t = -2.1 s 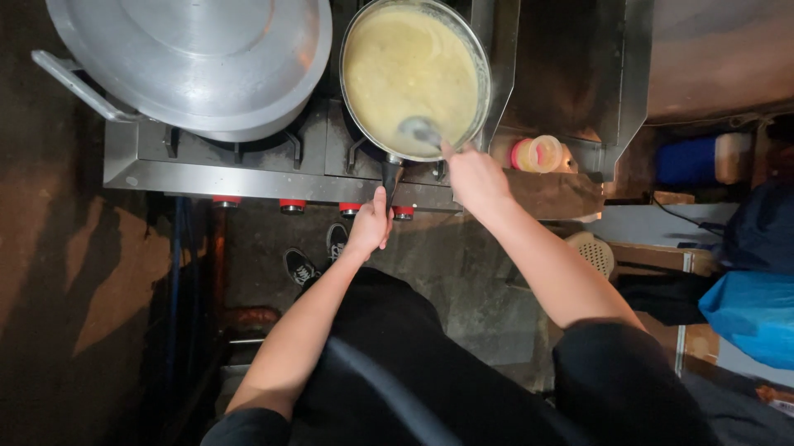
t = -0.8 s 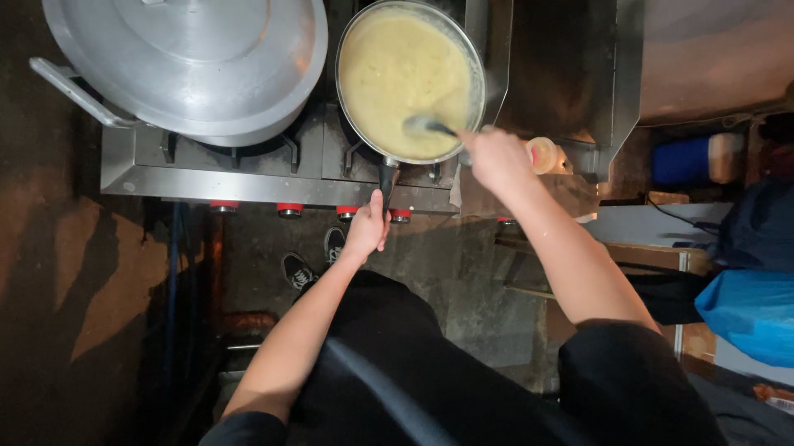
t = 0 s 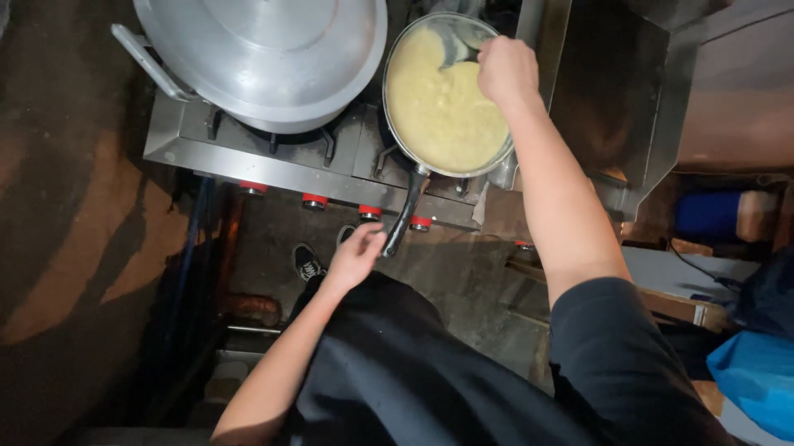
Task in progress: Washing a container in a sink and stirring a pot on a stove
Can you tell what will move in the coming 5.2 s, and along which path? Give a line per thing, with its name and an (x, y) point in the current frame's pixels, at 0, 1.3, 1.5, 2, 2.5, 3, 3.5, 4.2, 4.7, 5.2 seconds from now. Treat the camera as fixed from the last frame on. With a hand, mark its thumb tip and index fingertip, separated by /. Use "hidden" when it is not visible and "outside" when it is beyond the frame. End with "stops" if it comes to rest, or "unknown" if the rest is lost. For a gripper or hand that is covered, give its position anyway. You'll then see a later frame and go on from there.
black serving spoon: (466, 52) (508, 86) (511, 106) (476, 153) (503, 81) (484, 123) (476, 158) (493, 91) (492, 154) (511, 125)
left hand: (381, 236)/(382, 228) (241, 291)/(249, 288) (237, 294)/(246, 291) (242, 289)/(253, 287) (236, 280)/(248, 280) (233, 289)/(247, 292) (242, 273)/(253, 279) (346, 258)/(344, 246) (456, 239)/(449, 260) (492, 234)/(477, 249)
right hand: (491, 63)/(484, 70) (554, 82)/(539, 80) (559, 104)/(543, 107) (496, 156)/(489, 160) (538, 110)/(533, 101) (504, 129)/(501, 138) (508, 188)/(499, 171) (520, 121)/(518, 108) (512, 169)/(503, 170) (532, 182)/(532, 165)

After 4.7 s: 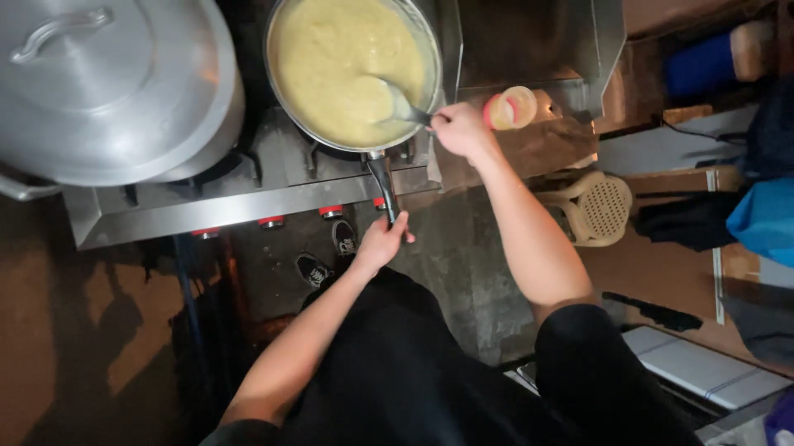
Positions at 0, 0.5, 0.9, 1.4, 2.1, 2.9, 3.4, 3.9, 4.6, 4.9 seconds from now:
black serving spoon: (412, 113) (413, 77) (410, 115) (409, 147) stops
brown cloth: (527, 151) (527, 151) (527, 151) (527, 151) (527, 151) (527, 151) (527, 151) (527, 151) (438, 325) (148, 145)
left hand: (408, 213)/(411, 235) (444, 194)/(439, 211) (317, 255)/(325, 262) (212, 295)/(234, 294) (28, 202)/outside (62, 202)/outside (280, 276)/(271, 258) (485, 194)/(483, 166) (362, 386)/(352, 384) (16, 242)/(9, 272)
right hand: (435, 121)/(429, 124) (456, 129)/(450, 110) (445, 158)/(441, 135) (432, 190)/(438, 164) outside outside (455, 158)/(462, 130) (567, 157)/(584, 143) (469, 263)/(469, 251) outside

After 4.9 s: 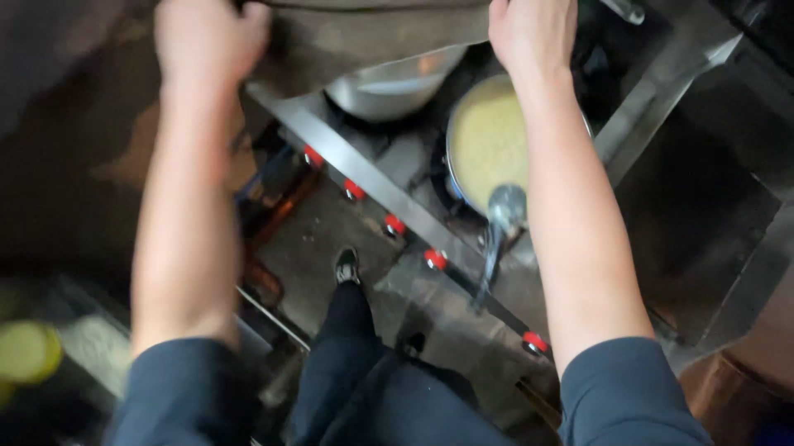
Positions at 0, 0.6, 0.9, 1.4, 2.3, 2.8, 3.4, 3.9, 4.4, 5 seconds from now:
large aluminum pot with lid: (391, 74) (393, 48) (406, 70) (265, 271) (462, 298) (470, 284) (478, 278) (445, 284) hidden hidden
brown cloth: (372, 37) outside (364, 34) (255, 267) (451, 302) (459, 276) (465, 271) (387, 310) (288, 275) (267, 174)
left hand: (257, 12)/(232, 23) outside/(259, 13) (245, 54)/(227, 81) (258, 278)/(247, 288) (417, 296)/(414, 298) (438, 261)/(435, 258) (443, 265)/(438, 261) (353, 296)/(353, 296) (247, 281)/(247, 299) (218, 185)/(216, 196)
right hand: (495, 2)/outside outside outside/(495, 17) unknown

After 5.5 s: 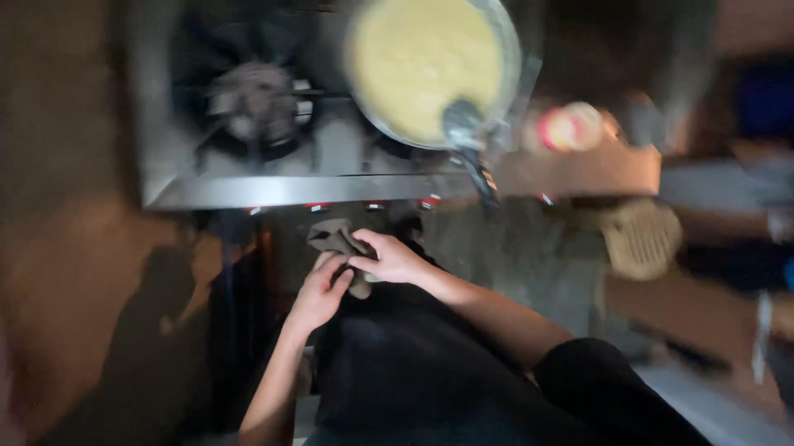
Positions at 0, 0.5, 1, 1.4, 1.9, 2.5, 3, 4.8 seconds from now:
brown cloth: (341, 248) (516, 256) (607, 216) (619, 179) (656, 186) (606, 171) (587, 174) hidden
left hand: (354, 271)/(353, 259) (444, 273)/(446, 259) (567, 209)/(566, 211) (561, 171)/(551, 181) (590, 201)/(586, 189) (570, 190)/(557, 168) (562, 216)/(559, 200) outside
right hand: (352, 258)/(351, 240) (514, 259)/(516, 249) (624, 217)/(633, 206) (648, 183)/(664, 180) (696, 181)/(715, 183) (631, 188)/(647, 169) (628, 195)/(642, 182) outside

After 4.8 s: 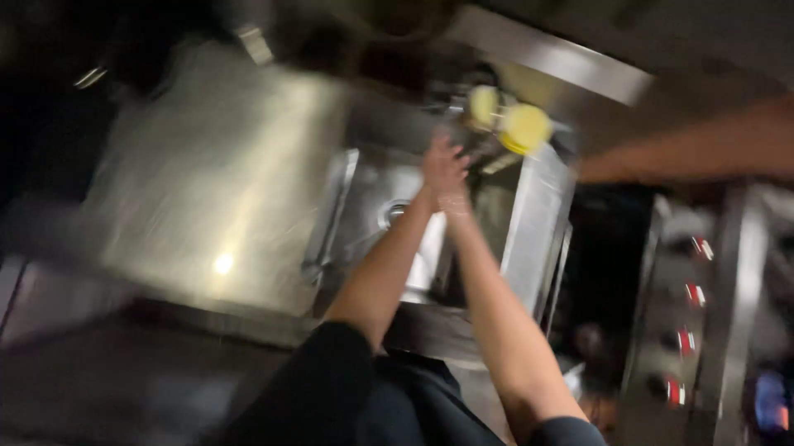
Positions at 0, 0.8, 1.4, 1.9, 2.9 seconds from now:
left hand: (455, 143)/(456, 144) (464, 159)/(462, 160) (439, 142)/(437, 125) (449, 178)/(454, 154) (481, 324)/(474, 326)
right hand: (451, 160)/(459, 141) (446, 180)/(432, 170) (482, 239)/(481, 250) (478, 294)/(483, 298) (480, 339)/(464, 321)

